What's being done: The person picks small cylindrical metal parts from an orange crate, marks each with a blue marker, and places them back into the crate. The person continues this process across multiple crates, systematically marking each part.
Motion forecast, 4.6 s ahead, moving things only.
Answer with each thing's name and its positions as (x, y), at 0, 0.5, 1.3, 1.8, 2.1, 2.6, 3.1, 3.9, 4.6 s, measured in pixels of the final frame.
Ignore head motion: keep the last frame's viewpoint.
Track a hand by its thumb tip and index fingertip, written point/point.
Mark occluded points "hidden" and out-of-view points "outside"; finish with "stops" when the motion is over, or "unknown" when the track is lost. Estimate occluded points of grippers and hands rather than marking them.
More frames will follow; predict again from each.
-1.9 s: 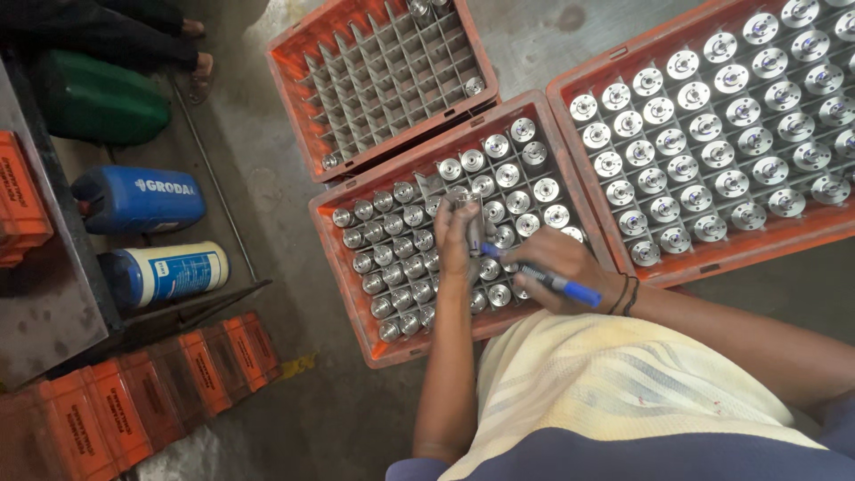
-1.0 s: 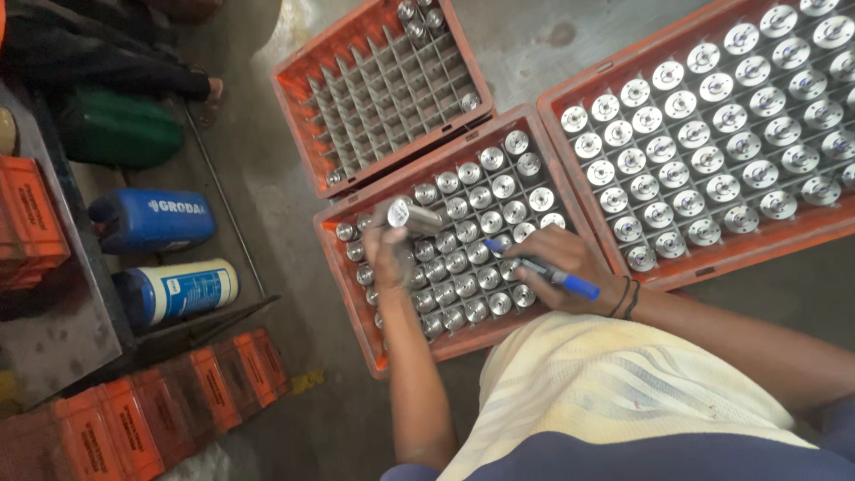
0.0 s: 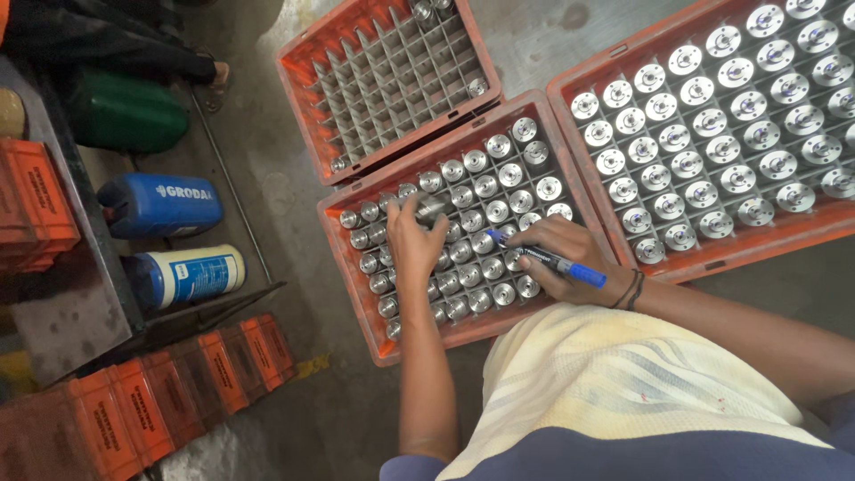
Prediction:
blue marker: (545, 258) (559, 253) (549, 267) (555, 257) (556, 257) (559, 252) (540, 299) (575, 264) (562, 266)
small metal cylinder: hidden (440, 199) (476, 230) (452, 195) (464, 207) (464, 194) stops
small metal cylinder: hidden hidden hidden hidden hidden (450, 217) (468, 221) (474, 218) hidden
left hand: (445, 212)/(421, 193) (452, 202)/(437, 186) (473, 209)/(475, 193) (460, 212)/(440, 194) (460, 213)/(449, 203) (489, 222)/(458, 212) (446, 201)/(473, 197) (488, 222)/(472, 202) (455, 235)/(433, 223)
right hand: (521, 259)/(514, 244) (530, 254)/(521, 238) (526, 271)/(517, 256) (530, 257)/(521, 240) (530, 256)/(521, 239) (534, 254)/(527, 238) (525, 292)/(516, 276) (549, 266)/(542, 249) (539, 265)/(533, 249)

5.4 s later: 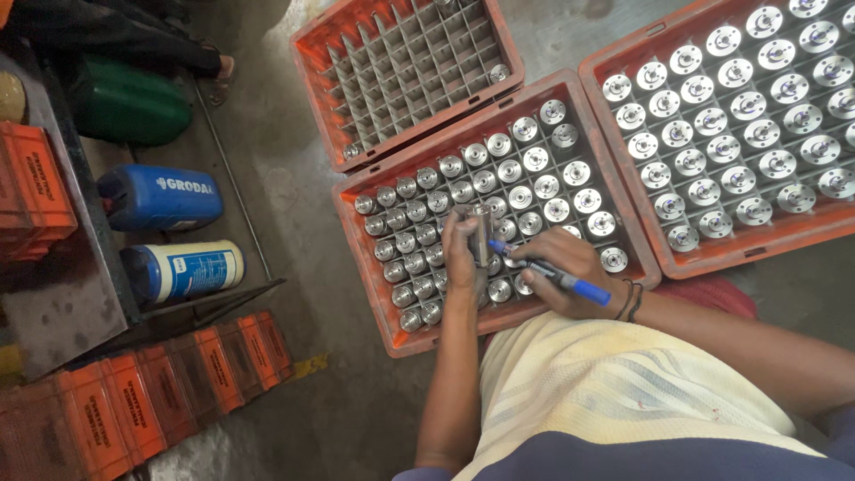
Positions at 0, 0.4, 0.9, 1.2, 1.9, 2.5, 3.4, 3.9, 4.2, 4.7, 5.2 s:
blue marker: (549, 273) (557, 270) (537, 290) (534, 284) (547, 267) (549, 255) (530, 273) (542, 272) (544, 267) (551, 258) (532, 286)
small metal cylinder: (477, 237) (459, 218) hidden hidden hidden hidden hidden hidden hidden hidden hidden
small metal cylinder: hidden hidden (433, 225) (466, 240) (444, 227) stops
small metal cylinder: hidden hidden hidden hidden hidden (421, 201) (464, 229) (471, 234) (436, 210) (441, 202) (441, 202)
small metal cylinder: (427, 178) (427, 178) (427, 178) (427, 178) (427, 178) (427, 178) (427, 178) (427, 178) (427, 178) (413, 182) (469, 231)
left hand: (473, 218)/(475, 213) (471, 237)/(443, 213) (419, 220)/(425, 201) (446, 220)/(457, 211) (456, 232)/(438, 215) (442, 202)/(422, 195) (440, 211)/(461, 201) (461, 220)/(462, 205) (453, 216)/(427, 196) (429, 181)/(406, 175) (449, 211)/(470, 202)
right hand: (524, 278)/(515, 262) (534, 271)/(524, 256) (519, 283)/(508, 270) (514, 283)/(503, 272) (524, 268)/(513, 253) (525, 257)/(518, 242) (513, 281)/(502, 266) (519, 279)/(510, 262) (521, 269)/(511, 255) (527, 260)/(518, 244) (515, 284)/(503, 272)

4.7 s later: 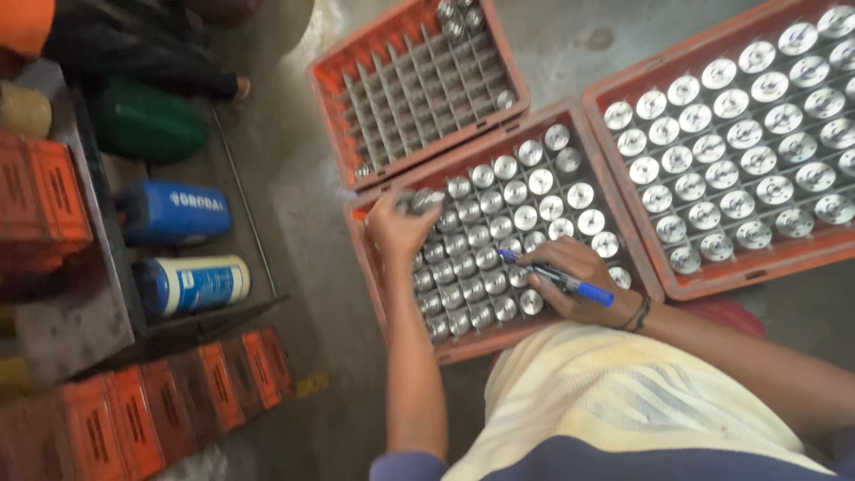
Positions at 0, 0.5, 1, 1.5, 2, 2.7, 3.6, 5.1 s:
blue marker: (556, 278) (537, 305) (541, 292) (550, 279) (535, 281) (533, 288) (527, 287) (518, 295)
small metal cylinder: (421, 202) (475, 250) (457, 244) (437, 197) stops
small metal cylinder: (415, 205) (415, 205) (415, 205) (414, 208) (475, 243) (415, 225) (417, 205) (417, 205)
small metal cylinder: (425, 228) (425, 228) (425, 228) (425, 228) (425, 228) hidden (461, 254) (428, 227)
small metal cylinder: (433, 251) (433, 251) (433, 251) (433, 251) hidden hidden hidden (452, 260)
left hand: (436, 201)/(414, 194) (455, 230)/(476, 222) (453, 227)/(452, 215) (428, 217)/(402, 206) (446, 225)/(469, 219) (431, 223)/(428, 219) (435, 235)/(455, 227) (427, 244)/(447, 240)
right hand: (531, 279)/(523, 263) (520, 303)/(508, 291) (522, 299)/(512, 284) (528, 281)/(520, 267) (514, 289)/(503, 276) (514, 294)/(503, 278) (505, 301)/(495, 287) (499, 306)/(489, 291)

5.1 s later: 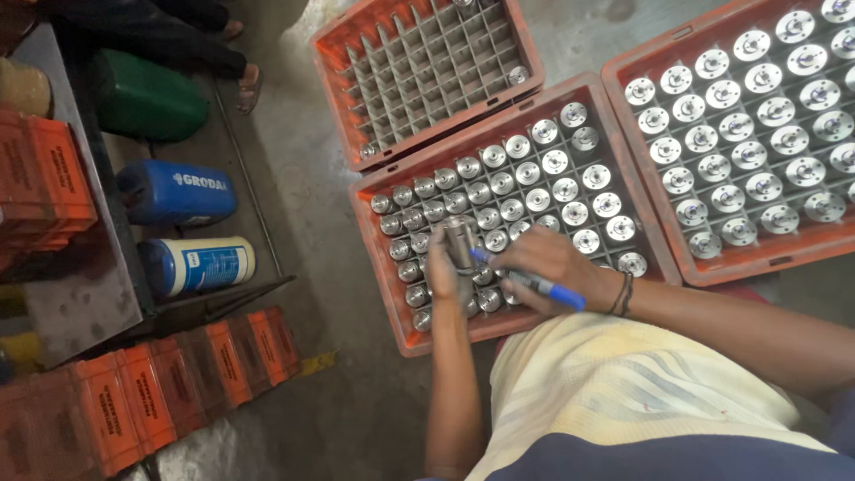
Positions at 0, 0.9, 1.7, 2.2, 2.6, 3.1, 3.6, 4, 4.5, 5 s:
blue marker: (528, 279) (539, 277) (527, 299) (527, 295) (536, 276) (539, 271) (522, 298) (529, 292) (538, 277) (549, 266)
small metal cylinder: (460, 243) (442, 234) stops
small metal cylinder: (419, 242) (421, 241) (465, 247) (449, 254) (413, 250) (420, 241) stops
small metal cylinder: (399, 249) (399, 249) (399, 249) (399, 249) (399, 249) (399, 249) (454, 247) (467, 253) (403, 244) (409, 245)
left hand: (433, 227)/(455, 222) (440, 257)/(414, 235) (447, 232)/(468, 223) (438, 235)/(446, 227) (428, 263)/(399, 242) (417, 258)/(392, 241) (420, 233)/(454, 224) (457, 233)/(457, 219) (418, 244)/(392, 234) (428, 243)/(397, 233)
right hand: (508, 290)/(498, 275) (517, 280)/(507, 265) (509, 292)/(495, 279) (510, 300)/(496, 287) (515, 282)/(503, 268) (518, 276)/(508, 262) (507, 299)/(493, 285) (514, 290)/(502, 277) (515, 282)/(505, 267) (525, 271)/(515, 255)

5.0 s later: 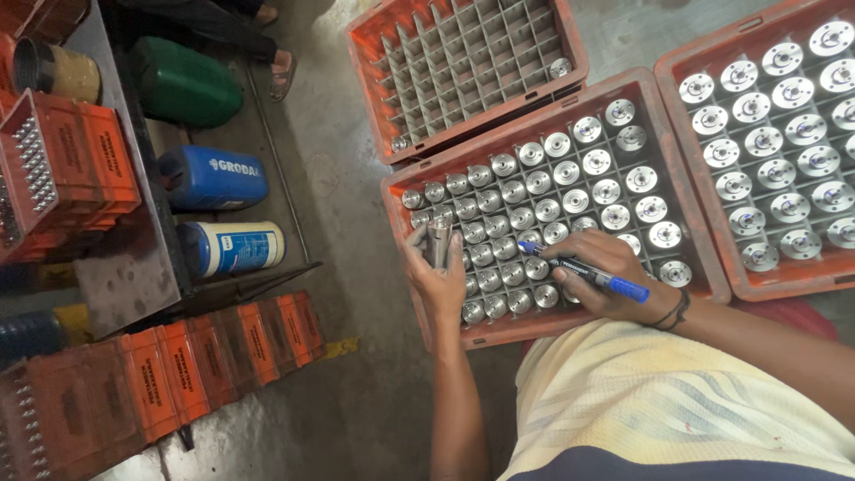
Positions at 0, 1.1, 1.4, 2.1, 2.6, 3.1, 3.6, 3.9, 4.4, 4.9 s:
blue marker: (584, 270) (673, 266) (676, 255) (642, 256) (579, 302) (567, 305) (573, 285) (579, 280) (545, 301) (559, 295)
small metal cylinder: (438, 242) (397, 138) stops
small metal cylinder: (413, 199) (413, 199) (413, 199) (414, 199) (476, 248) (494, 254) (424, 247) stops
small metal cylinder: (421, 219) (421, 219) (421, 219) (421, 219) (421, 219) (421, 219) (421, 219) (419, 219) (463, 244) (483, 256)
left hand: (456, 239)/(426, 228) (410, 131)/(401, 127) (393, 186)/(386, 187) (431, 207)/(406, 190) (435, 231)/(473, 221) (492, 240)/(488, 225) (433, 252)/(413, 235) (433, 229)/(411, 209) (440, 231)/(456, 218) (475, 239)/(478, 226)
right hand: (558, 273)/(548, 257) (640, 259)/(638, 240) (644, 250)/(638, 230) (611, 255)/(603, 239) (557, 298)/(547, 282) (546, 306)/(531, 289) (549, 289)/(537, 273) (554, 283)/(543, 268) (528, 300)/(516, 286) (535, 301)/(522, 287)

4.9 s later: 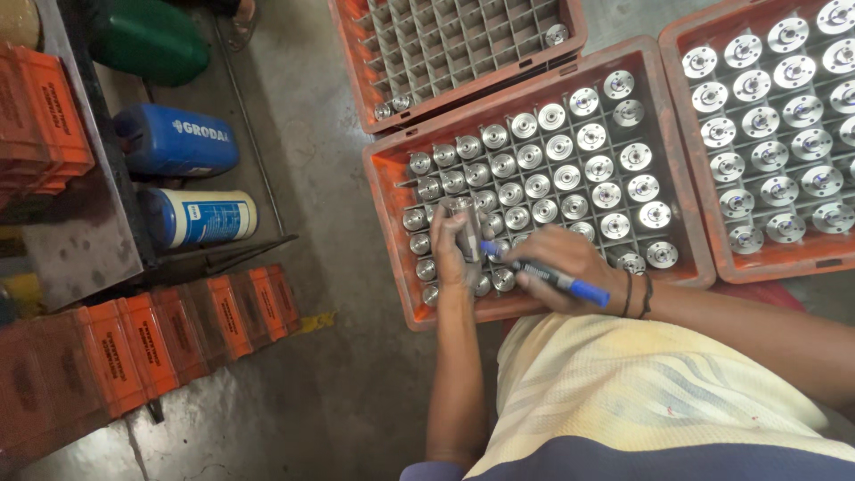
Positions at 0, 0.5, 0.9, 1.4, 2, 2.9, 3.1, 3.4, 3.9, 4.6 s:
blue marker: (544, 274) (543, 263) (554, 254) (530, 281) (539, 276) (545, 269) (542, 253) (546, 274) (552, 257) (733, 245)
small metal cylinder: (469, 232) (406, 205) (406, 200) stops
small metal cylinder: (429, 188) (429, 188) (426, 190) (447, 219) (469, 228) (437, 196) (429, 189) stops
small metal cylinder: (419, 163) (419, 163) (419, 163) (419, 163) (419, 163) (403, 192) (472, 213) (479, 223) (409, 175) (417, 166)
left hand: (460, 215)/(463, 202) (421, 211)/(399, 189) (436, 203)/(406, 183) (418, 200)/(442, 190) (458, 211)/(463, 197) (390, 189)/(400, 171) (444, 190)/(472, 183) (471, 198)/(475, 190) (419, 175)/(400, 160) (552, 230)/(538, 215)
right hand: (519, 279)/(507, 265) (522, 266)/(511, 252) (528, 258)/(518, 242) (514, 278)/(503, 263) (519, 276)/(508, 262) (524, 268)/(514, 250) (518, 268)/(507, 251) (528, 272)/(517, 255) (529, 259)/(519, 243) (698, 225)/(701, 203)

